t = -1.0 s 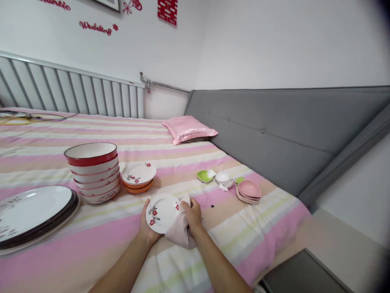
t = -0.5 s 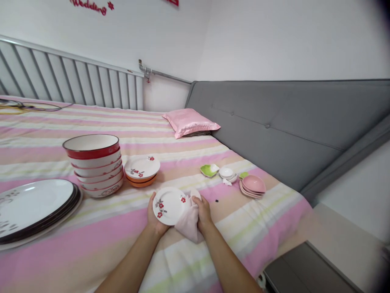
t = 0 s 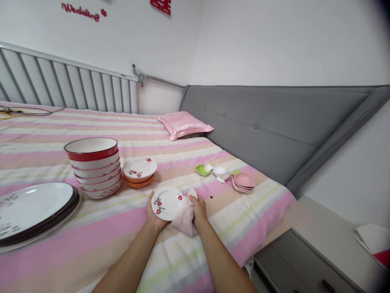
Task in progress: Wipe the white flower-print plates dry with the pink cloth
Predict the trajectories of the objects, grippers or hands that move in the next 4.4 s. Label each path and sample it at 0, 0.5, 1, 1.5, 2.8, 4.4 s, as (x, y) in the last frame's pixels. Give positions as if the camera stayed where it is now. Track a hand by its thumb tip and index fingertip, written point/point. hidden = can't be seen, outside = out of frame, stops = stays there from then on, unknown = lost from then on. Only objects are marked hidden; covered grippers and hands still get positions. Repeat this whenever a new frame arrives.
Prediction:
white flower-print plate: (168, 203) (167, 203) (168, 203) (166, 204) (163, 204) (188, 188)
pink cloth: (185, 216) (186, 218) (185, 218) (180, 220) (174, 215) (182, 188)
left hand: (156, 192)/(168, 189) (156, 192)/(166, 190) (156, 192)/(166, 191) (157, 191)/(167, 189) (158, 190)/(166, 191) (180, 180)/(182, 182)
right hand: (190, 196)/(190, 197) (191, 198)/(191, 198) (189, 199)/(189, 199) (182, 199)/(181, 200) (174, 203)/(170, 202) (178, 201)/(181, 184)

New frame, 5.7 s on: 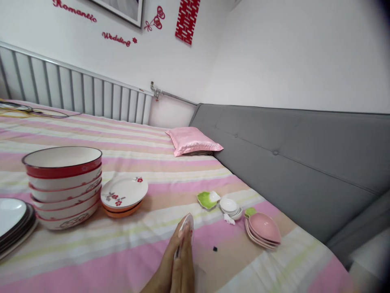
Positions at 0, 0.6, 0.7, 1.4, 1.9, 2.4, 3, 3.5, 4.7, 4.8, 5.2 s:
white flower-print plate: (184, 236) (183, 249) (180, 253) (165, 234) (158, 229) (158, 229) (151, 221) (154, 222) (158, 225) (158, 225) (154, 224)
pink cloth: (188, 224) (183, 258) (182, 259) (170, 239) (175, 272) (185, 259) (183, 253) (180, 255) (215, 233) (216, 235) (193, 269)
left hand: (180, 234)/(183, 220) (186, 234)/(190, 222) (184, 234)/(190, 222) (159, 217)/(167, 221) (148, 215)/(157, 211) (145, 215)/(154, 209) (133, 209)/(145, 199) (135, 211)/(148, 200) (141, 212)/(154, 206) (141, 212)/(154, 206) (137, 211)/(150, 205)
right hand: (176, 259)/(188, 232) (191, 246)/(191, 230) (192, 244)/(193, 228) (175, 252)/(167, 238) (187, 243)/(187, 242) (212, 229)/(208, 225) (199, 245)/(199, 232) (184, 262)/(186, 267) (248, 236)/(243, 228) (246, 236)/(239, 228) (197, 284)/(193, 279)

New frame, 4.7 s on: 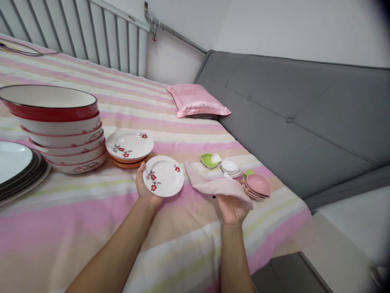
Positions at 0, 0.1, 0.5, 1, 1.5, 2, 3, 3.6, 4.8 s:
white flower-print plate: (163, 176) (164, 176) (160, 175) (164, 177) (165, 177) (170, 180) (179, 180) (177, 191) hidden
pink cloth: (216, 185) (217, 186) (196, 208) (191, 209) (200, 201) (212, 200) (171, 169) (178, 179) (171, 174)
left hand: (145, 164)/(158, 160) (146, 164)/(159, 159) (141, 163)/(154, 158) (147, 164)/(160, 160) (148, 165)/(161, 161) (155, 166)/(169, 163) (162, 170)/(168, 167) (171, 172)/(186, 166) unknown
right hand: (247, 188)/(242, 182) (246, 188)/(240, 181) (200, 218)/(196, 214) (206, 182)/(207, 186) (219, 176)/(217, 185) (224, 175)/(219, 182) (159, 202)/(162, 175) (174, 187)/(182, 166) (161, 199)/(162, 174)

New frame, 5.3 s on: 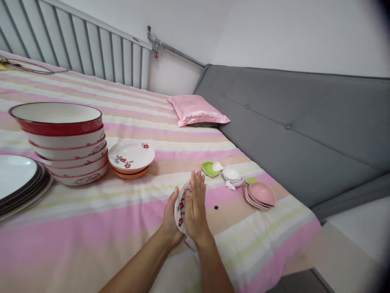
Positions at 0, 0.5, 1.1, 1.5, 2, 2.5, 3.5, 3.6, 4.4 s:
white flower-print plate: (183, 206) (166, 191) (176, 206) (184, 219) (187, 207) (165, 190) (174, 202) (174, 203) (164, 193)
pink cloth: (190, 236) (179, 195) (163, 206) (188, 243) (195, 238) (215, 217) (178, 187) (180, 184) (174, 189)
left hand: (179, 188)/(193, 178) (155, 179)/(170, 172) unknown
right hand: (188, 191)/(195, 172) (178, 197)/(184, 179) (161, 211)/(166, 184) (189, 193)/(196, 172) (203, 186)/(209, 173) (233, 186)/(233, 179) (170, 205)/(169, 183) (170, 205)/(169, 182) (169, 207)/(175, 185)

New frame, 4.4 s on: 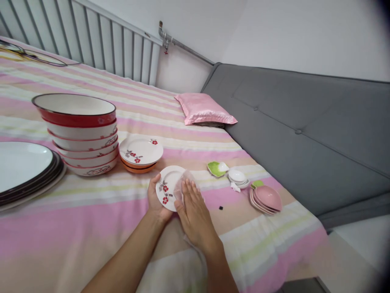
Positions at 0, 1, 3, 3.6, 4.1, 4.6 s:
white flower-print plate: (173, 188) hidden (192, 194) (199, 192) (200, 195) (200, 204)
pink cloth: (183, 186) (175, 200) (190, 211) (210, 224) stops
right hand: (178, 202)/(183, 182) (168, 211)/(165, 186) (197, 193)/(199, 183) (221, 181)/(206, 178) (225, 185)/(213, 183) (226, 186)/(216, 194)

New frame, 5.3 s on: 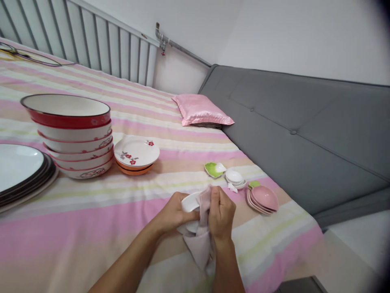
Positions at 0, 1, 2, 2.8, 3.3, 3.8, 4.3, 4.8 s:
white flower-print plate: (194, 210) (200, 198) (193, 206) (197, 190) (195, 218) (188, 199) (187, 186) (199, 208)
pink cloth: (202, 232) (195, 239) (205, 235) (198, 229) (217, 239) (199, 231) (186, 219) (219, 236)
left hand: (203, 216)/(195, 216) (205, 203)/(200, 196) (198, 199)/(198, 193) (190, 185)/(192, 178) (205, 207)/(205, 201) (191, 187)/(192, 181) (184, 180)/(180, 174) (194, 185)/(198, 184)
right hand: (216, 189)/(210, 201) (221, 192)/(206, 189) (215, 185)/(212, 198) (224, 186)/(213, 185) (210, 190)/(210, 201) (214, 182)/(205, 186) (209, 191)/(203, 189) (220, 185)/(210, 188)

